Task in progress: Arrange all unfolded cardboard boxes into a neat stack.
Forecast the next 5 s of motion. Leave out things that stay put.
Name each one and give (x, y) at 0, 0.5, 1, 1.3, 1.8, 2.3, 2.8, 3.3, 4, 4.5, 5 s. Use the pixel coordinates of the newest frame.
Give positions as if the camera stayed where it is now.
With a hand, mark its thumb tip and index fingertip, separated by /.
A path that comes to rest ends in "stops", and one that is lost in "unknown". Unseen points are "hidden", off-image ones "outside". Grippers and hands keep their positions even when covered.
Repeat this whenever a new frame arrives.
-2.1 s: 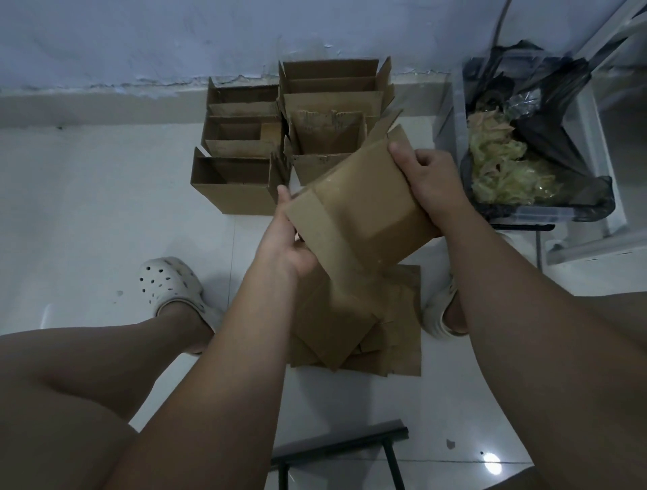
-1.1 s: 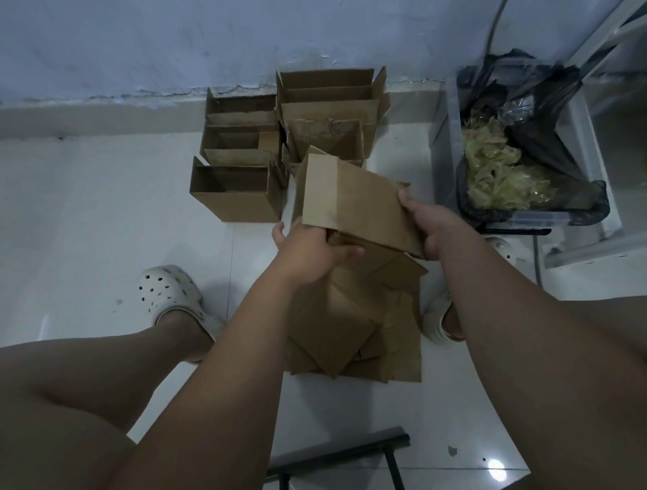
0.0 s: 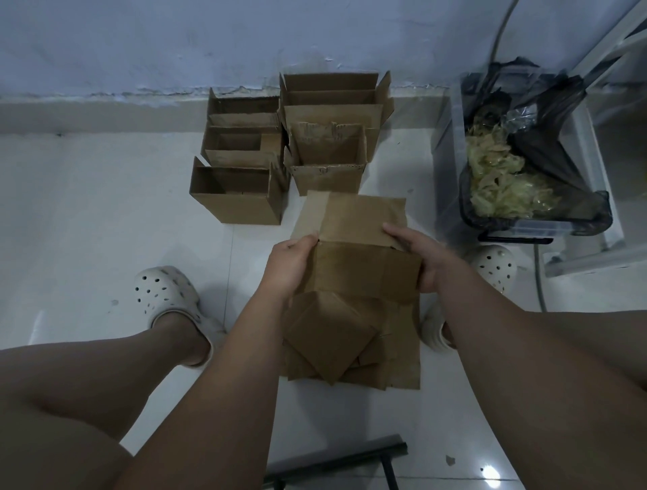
small brown cardboard box: (356, 245) (346, 267) (354, 292) (345, 324) (337, 322) (345, 325) (341, 323) (346, 349) stops
narrow brown cardboard box: (238, 193) (238, 193) (238, 193) (238, 193) (238, 193) (238, 193) (238, 193) (227, 200) (279, 194) (356, 303) (347, 331)
left hand: (313, 228)/(320, 248) (316, 274)/(302, 278) (263, 317)/(272, 335) (268, 318)/(290, 332) (297, 326)/(288, 324) (308, 312)/(283, 291) (274, 204)/(246, 179) (261, 213)/(258, 223) (230, 209)/(241, 215) (295, 279)/(294, 287) (323, 307)/(308, 299)
right hand: (377, 230)/(372, 245) (374, 256)/(369, 266) (373, 301)/(374, 298) (361, 338)/(357, 342) (398, 331)/(412, 332) (379, 330)/(399, 324) (344, 332)/(333, 320) (344, 350)/(348, 333) (409, 212)/(390, 221) (406, 251)/(401, 259) (378, 306)/(387, 288)

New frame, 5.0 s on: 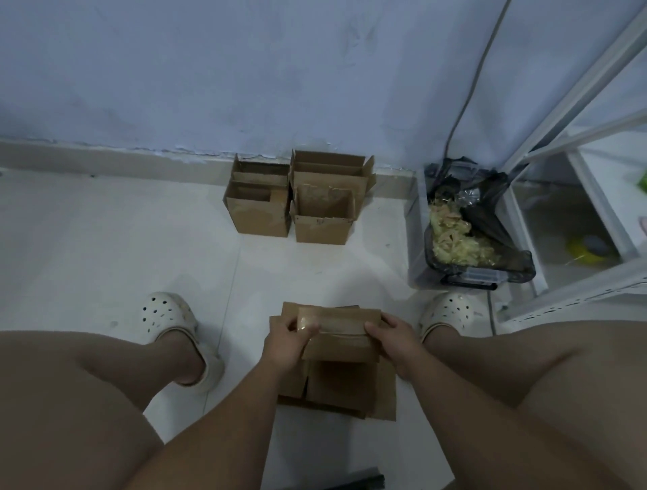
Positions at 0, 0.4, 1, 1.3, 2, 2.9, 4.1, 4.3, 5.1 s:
left hand: (317, 322)/(303, 320) (318, 332)/(305, 346) (318, 328)/(302, 343) (316, 324)/(301, 347) (317, 326)/(295, 343) (334, 348)/(346, 317) (337, 342)/(351, 318) (338, 340)/(351, 318) (350, 345)/(350, 319)
right hand: (362, 325)/(369, 314) (363, 333)/(367, 330) (364, 331)/(367, 331) (361, 329)/(369, 336) (363, 327)/(367, 337) (366, 335)/(361, 337) (370, 343)/(360, 340) (371, 341)/(363, 342) (368, 335)/(356, 338)

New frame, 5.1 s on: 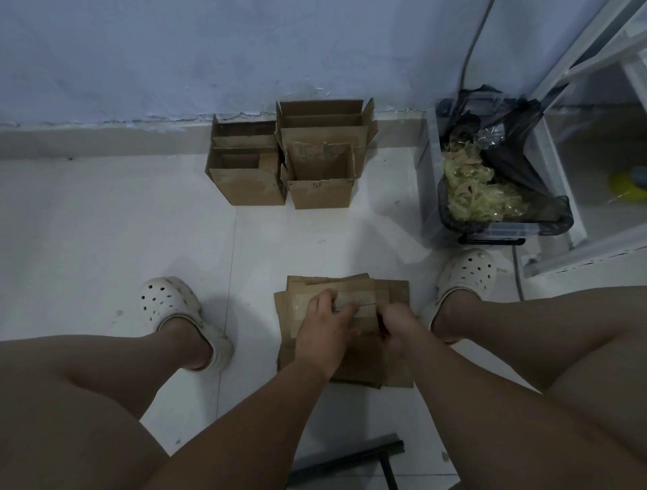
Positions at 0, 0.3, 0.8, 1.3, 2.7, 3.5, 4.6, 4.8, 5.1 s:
strip of clear packing tape: (346, 301) (347, 300) (345, 300) (351, 302) (349, 302) (347, 306) (312, 297) (313, 297) (302, 285)
left hand: (358, 323)/(356, 294) (359, 322)/(356, 294) (358, 322)/(357, 294) (364, 325)/(361, 296) (351, 303)/(353, 309) (347, 299)/(354, 313) (311, 292)/(325, 285) (304, 297)/(313, 294) (318, 285)/(297, 270)
right hand: (377, 310)/(364, 314) (391, 306)/(384, 302) (384, 308)/(376, 314) (390, 302)/(384, 305) (366, 303)/(356, 299) (367, 303)/(363, 283) (350, 320)/(346, 285) (347, 316)/(348, 282) (343, 316)/(346, 282)

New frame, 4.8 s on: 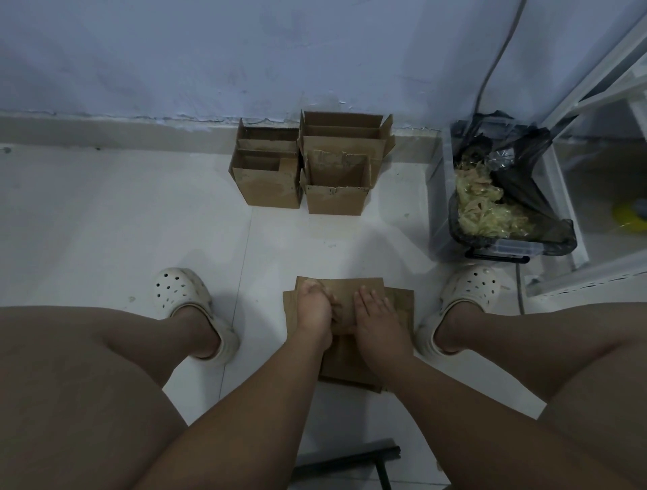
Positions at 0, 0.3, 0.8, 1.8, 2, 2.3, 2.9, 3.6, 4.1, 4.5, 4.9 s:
narrow brown cardboard box: (343, 308) (341, 309) (338, 308) (348, 300) (345, 304) (341, 308) (354, 310) (352, 303) (360, 303) (349, 305) (350, 304)
strip of clear packing tape: (326, 295) (315, 283) (306, 296) (304, 291) (304, 292) (294, 301) (319, 301) (317, 283) (340, 260) (345, 263) (377, 260)
left hand: (316, 294)/(326, 292) (330, 283)/(311, 268) (317, 290)/(311, 303) (300, 297)/(302, 292) (298, 301)/(307, 286) (296, 285)/(300, 297) (319, 290)/(320, 294) (311, 263)/(320, 266) (339, 264)/(346, 260) (346, 268)/(331, 241) (368, 327)/(359, 271)
right hand: (355, 317)/(358, 284) (352, 316)/(357, 284) (356, 317)/(355, 285) (379, 318)/(375, 285) (375, 325)/(373, 295) (358, 328)/(362, 303) (329, 326)/(338, 276) (326, 317)/(337, 274) (326, 288)/(357, 240) (362, 264)/(351, 272) (398, 266)/(389, 264)

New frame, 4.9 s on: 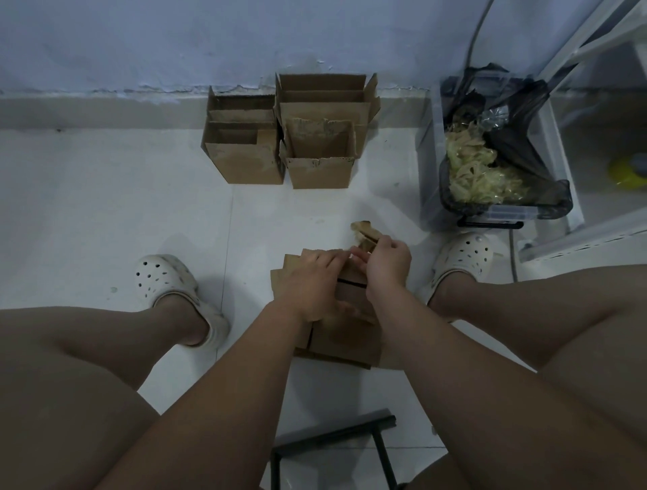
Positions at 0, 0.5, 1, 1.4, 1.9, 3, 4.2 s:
narrow brown cardboard box: (339, 283) (342, 274) (343, 257) (342, 256) (358, 245) (377, 248) (334, 259)
strip of clear packing tape: (365, 235) (441, 163) hidden hidden hidden hidden hidden
left hand: (358, 305)/(346, 247) (350, 302)/(345, 256) (344, 282)/(337, 255) (338, 272)/(336, 271) (321, 176)/(345, 200) (362, 241)/(353, 238) (284, 223)/(271, 197)
right hand: (387, 240)/(377, 238) (433, 176)/(433, 177) (429, 176)/(443, 164) (398, 222)/(389, 219) (410, 197)/(401, 212) (437, 209)/(436, 221) (404, 234)/(407, 233)

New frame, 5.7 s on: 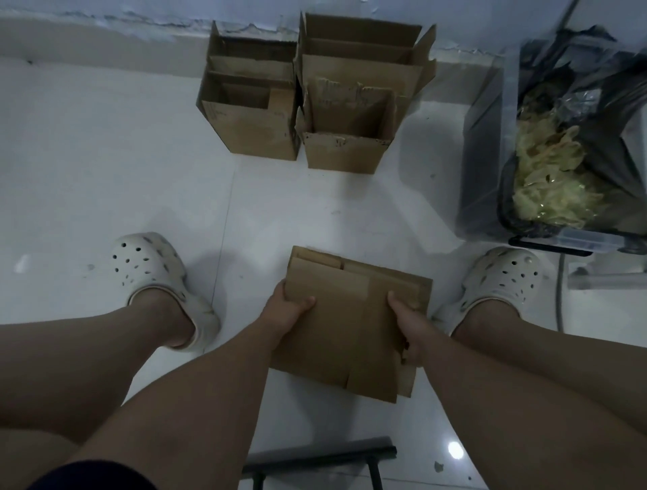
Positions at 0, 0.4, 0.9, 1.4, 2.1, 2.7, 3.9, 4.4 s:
brown cardboard box with scuffed flaps: (346, 127) (346, 127) (346, 127) (348, 127) (365, 171) (378, 235) (352, 320) (344, 309)
left hand: (315, 293)/(291, 281) (322, 297)/(297, 275) (302, 246)/(289, 231) (301, 220)/(310, 216) (320, 137)/(292, 90) (309, 191)/(313, 197) (321, 299)/(299, 297) (317, 296)/(294, 283)
right hand: (387, 290)/(389, 309) (385, 303)/(398, 311) (367, 229)/(369, 223) (362, 170)/(361, 159) (428, 166)/(453, 196) (530, 204)/(547, 191) (385, 322)/(389, 311) (384, 310)/(384, 315)

